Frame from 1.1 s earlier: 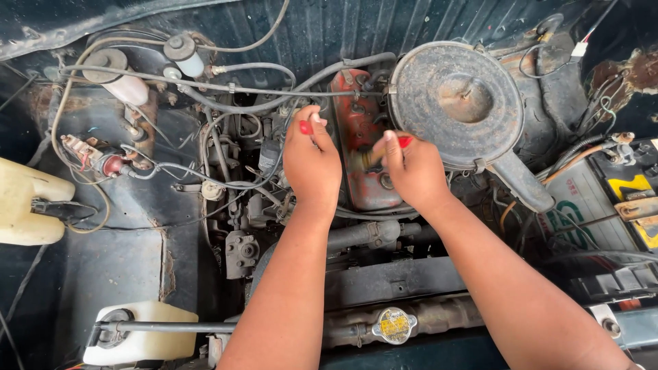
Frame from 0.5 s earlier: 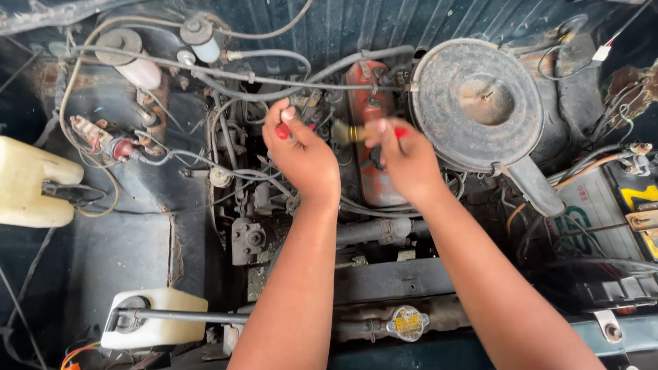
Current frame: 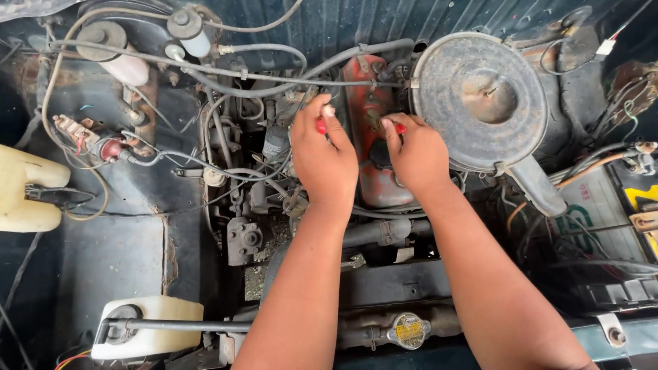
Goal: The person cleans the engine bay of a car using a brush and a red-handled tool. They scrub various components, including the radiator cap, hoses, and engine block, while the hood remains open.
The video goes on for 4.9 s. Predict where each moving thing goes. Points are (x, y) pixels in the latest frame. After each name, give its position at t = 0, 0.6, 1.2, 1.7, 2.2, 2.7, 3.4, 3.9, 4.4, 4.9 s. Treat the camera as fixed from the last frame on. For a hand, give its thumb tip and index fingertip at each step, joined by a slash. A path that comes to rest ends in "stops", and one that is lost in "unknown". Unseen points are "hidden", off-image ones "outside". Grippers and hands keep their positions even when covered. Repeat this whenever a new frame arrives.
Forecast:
red-handled paintbrush: (388, 124) (387, 118) (376, 116) (385, 124) (422, 153) (421, 152) (419, 159) (383, 179) (387, 176) (516, 110)
red-handled tool: (322, 127) (341, 129) (341, 126) (344, 127) (375, 137) (363, 128) (359, 128) (346, 128) (346, 130) (354, 132)
left hand: (324, 109)/(327, 99) (345, 115)/(348, 105) (346, 113)/(347, 103) (348, 114)/(351, 105) (386, 132)/(389, 131) (370, 124)/(370, 127) (369, 123)/(368, 123) (354, 116)/(356, 111) (356, 117)/(359, 112) (363, 124)/(366, 115)
right hand: (384, 123)/(388, 124) (387, 120)/(390, 120) (372, 124)/(371, 118) (382, 129)/(382, 127) (420, 138)/(420, 158) (424, 126)/(422, 152) (425, 135)/(422, 172) (377, 161)/(389, 184) (381, 156)/(392, 180) (544, 97)/(511, 106)

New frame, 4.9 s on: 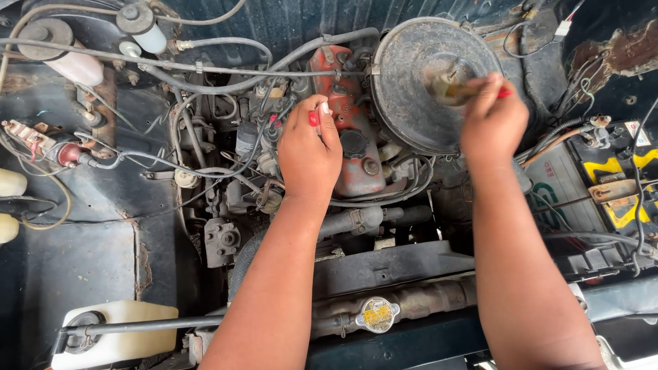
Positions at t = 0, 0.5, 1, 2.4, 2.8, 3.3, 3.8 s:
red-handled paintbrush: (473, 90) (486, 90) (476, 73) (478, 89) (483, 80) (369, 121) (370, 128)
right hand: (497, 75)/(469, 87) (515, 72)/(491, 89) (486, 74)/(470, 74) (504, 74)/(479, 92) (509, 70)/(481, 77) (376, 115)/(368, 124) (379, 112)/(365, 131)

